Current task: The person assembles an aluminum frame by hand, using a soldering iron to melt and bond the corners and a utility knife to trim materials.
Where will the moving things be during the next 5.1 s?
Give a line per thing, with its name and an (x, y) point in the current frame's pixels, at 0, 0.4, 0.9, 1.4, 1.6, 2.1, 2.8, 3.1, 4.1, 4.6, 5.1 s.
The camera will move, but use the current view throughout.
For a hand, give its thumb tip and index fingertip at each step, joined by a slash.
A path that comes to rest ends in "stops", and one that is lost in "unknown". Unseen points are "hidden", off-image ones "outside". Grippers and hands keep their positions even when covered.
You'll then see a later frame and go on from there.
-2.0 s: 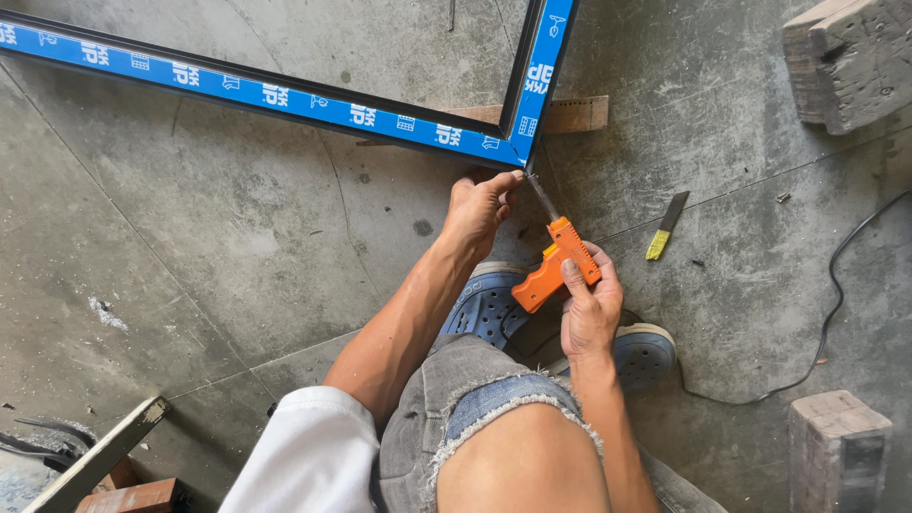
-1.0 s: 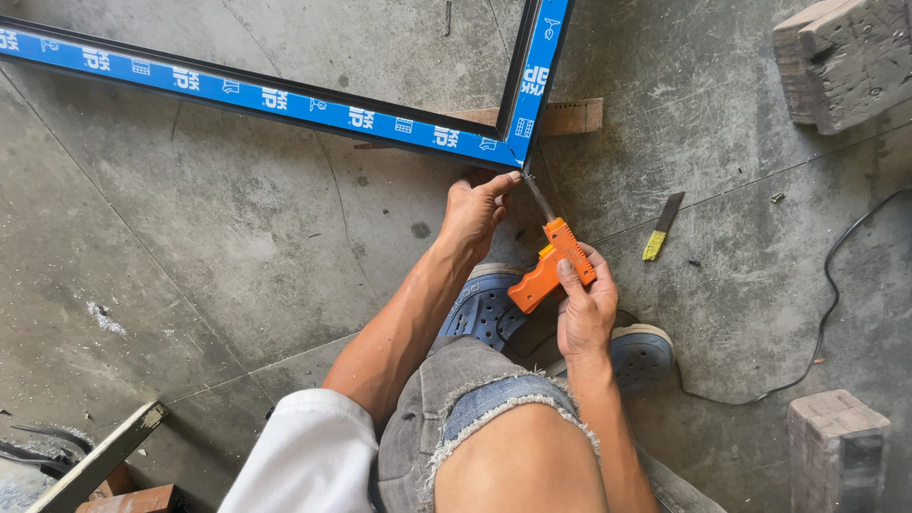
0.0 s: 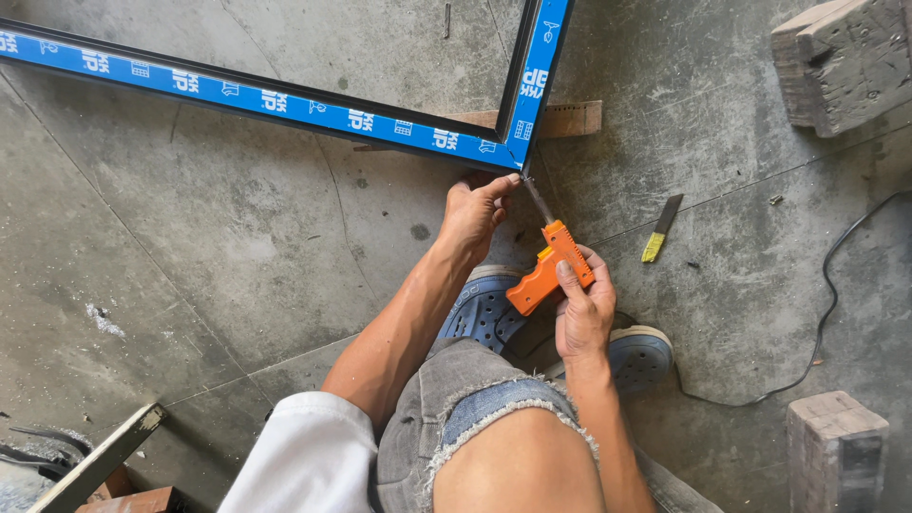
orange soldering gun: (556, 261) (556, 260) (556, 261) (556, 262) (556, 262) (556, 262) (609, 166) stops
left hand: (523, 184)/(496, 187) (523, 185)/(496, 187) (523, 185)/(497, 187) (523, 185)/(495, 188) (523, 185)/(496, 187) (523, 185)/(495, 188) (525, 181)/(495, 180) (526, 180)/(496, 178) (529, 178)/(500, 175) (531, 176)/(500, 173) (531, 263)/(523, 250)
right hand: (565, 269)/(578, 255) (564, 268)/(577, 255) (564, 269)/(577, 255) (563, 268)/(576, 254) (563, 268)/(576, 254) (565, 271)/(579, 256) (586, 177)/(596, 166) (537, 173)/(536, 169) (534, 171)/(528, 175) (538, 174)/(532, 179) (537, 175)/(533, 183)

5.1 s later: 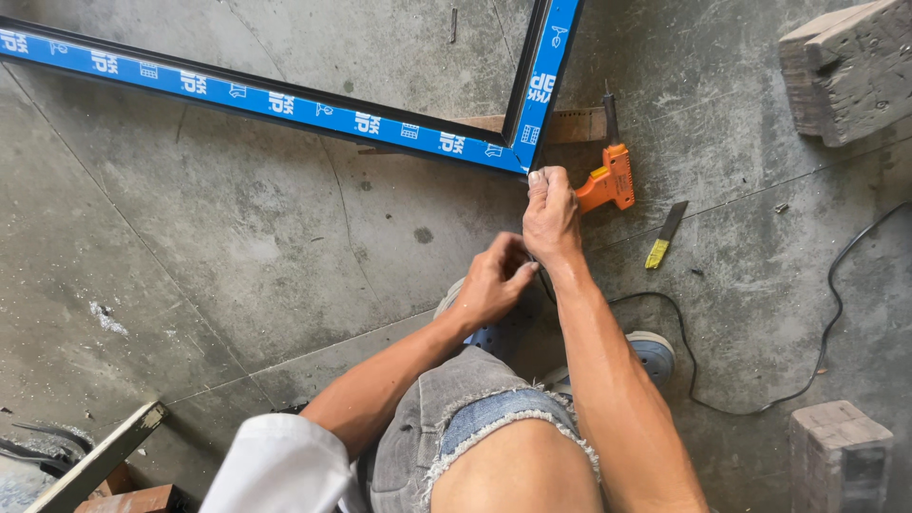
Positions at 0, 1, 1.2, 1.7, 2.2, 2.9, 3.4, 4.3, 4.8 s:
orange soldering gun: (614, 175) (614, 175) (614, 175) (612, 176) (632, 210) (606, 286) (568, 277) stops
left hand: (534, 267)/(526, 254) (534, 263)/(533, 255) (504, 217)/(500, 202) (515, 201)/(502, 185) (527, 190)/(500, 176) (527, 192)/(499, 176) (514, 192)/(501, 178) (510, 194)/(501, 182) (508, 195)/(498, 188)
right hand: (541, 179)/(537, 187) (533, 188)/(528, 192) (586, 203)/(585, 210) (573, 197)/(629, 216) (594, 223)/(622, 228) (594, 305)/(597, 291) (551, 293)/(561, 283) stops

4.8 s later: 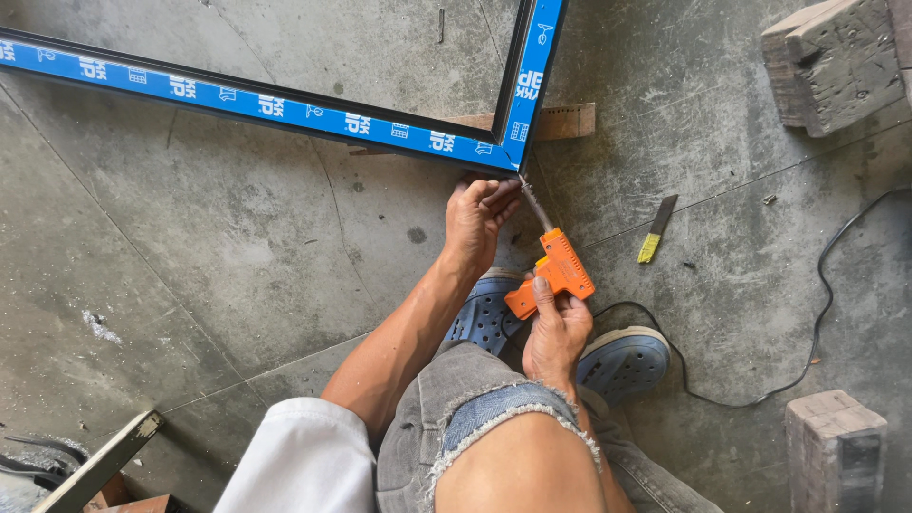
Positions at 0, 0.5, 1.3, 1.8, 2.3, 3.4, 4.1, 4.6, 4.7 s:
orange soldering gun: (557, 266) (557, 268) (601, 274) (587, 273) (550, 254) (546, 244) stops
left hand: (498, 192)/(488, 186) (498, 190)/(491, 188) (529, 180)/(483, 177) (509, 185)/(471, 175) (505, 183)/(468, 174) (506, 183)/(469, 174) (507, 184)/(467, 176) (507, 183)/(469, 176) (517, 184)/(475, 174)
right hand: (540, 285)/(557, 274) (540, 288)/(558, 275) (584, 291)/(600, 276) (559, 292)/(590, 293) (536, 279)/(566, 277) (533, 269)/(561, 268) (529, 269)/(558, 268) (529, 267)/(559, 266) (533, 269)/(566, 269)

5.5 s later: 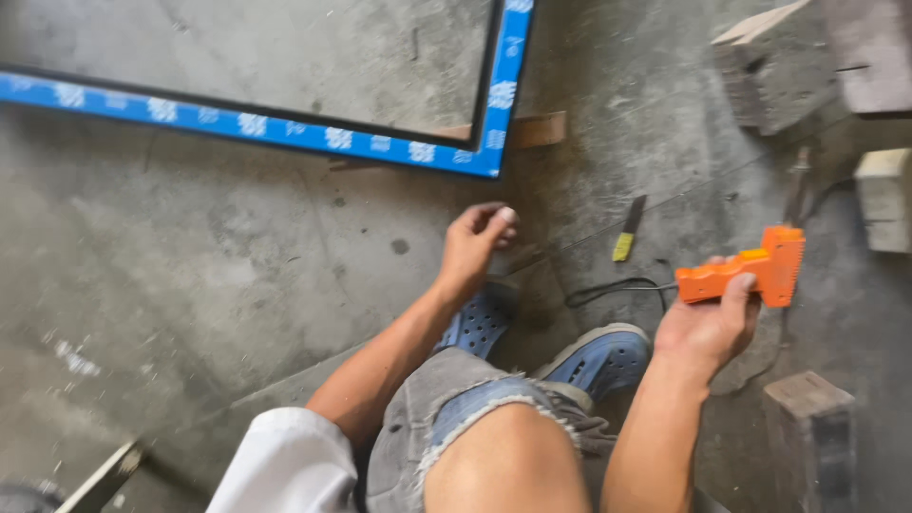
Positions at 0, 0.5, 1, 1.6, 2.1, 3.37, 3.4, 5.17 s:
orange soldering gun: (760, 266) outside outside outside stops
black aluminum frame with blue tape: (338, 138) (338, 138) (338, 138) (338, 138) (338, 138) (338, 138) (338, 138) (392, 47)
left hand: (508, 223)/(509, 221) (539, 219)/(531, 238) (529, 368)/(519, 374) (495, 295)/(484, 306) (488, 291)/(487, 298) (381, 158)/(385, 181) (374, 155)/(377, 178) unknown
right hand: (746, 280)/(754, 268) outside (719, 189)/(727, 183) (543, 291)/(537, 268) (561, 260)/(562, 260) (524, 181)/(517, 181) (541, 171)/(533, 172) (479, 65)/(502, 54)

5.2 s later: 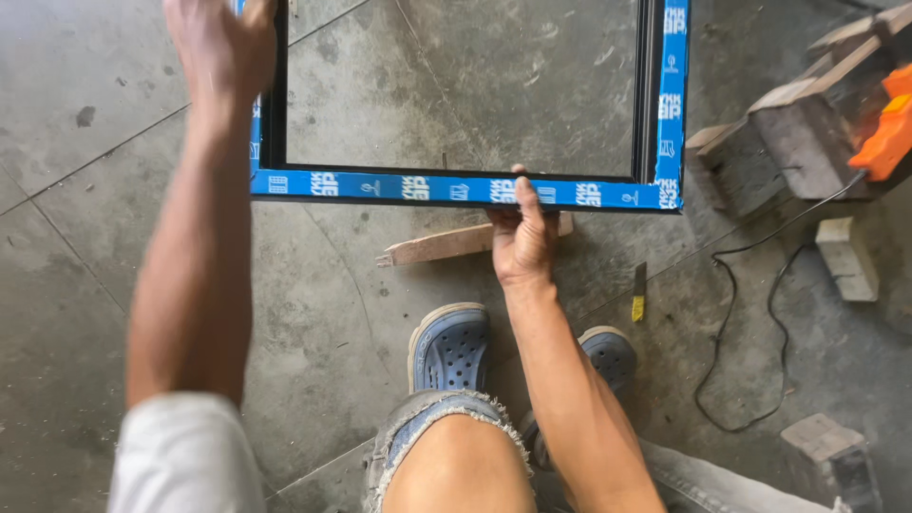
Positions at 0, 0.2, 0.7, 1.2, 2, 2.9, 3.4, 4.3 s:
black aluminum frame with blue tape: (459, 188) (422, 195) (341, 204) (346, 219) stops
right hand: (518, 191)/(533, 179) (480, 199)/(491, 191) (480, 269)/(500, 263) (523, 269)/(524, 265) (496, 254)/(501, 262) (501, 261)/(498, 269) (503, 262)/(505, 258) (482, 231)/(485, 231)

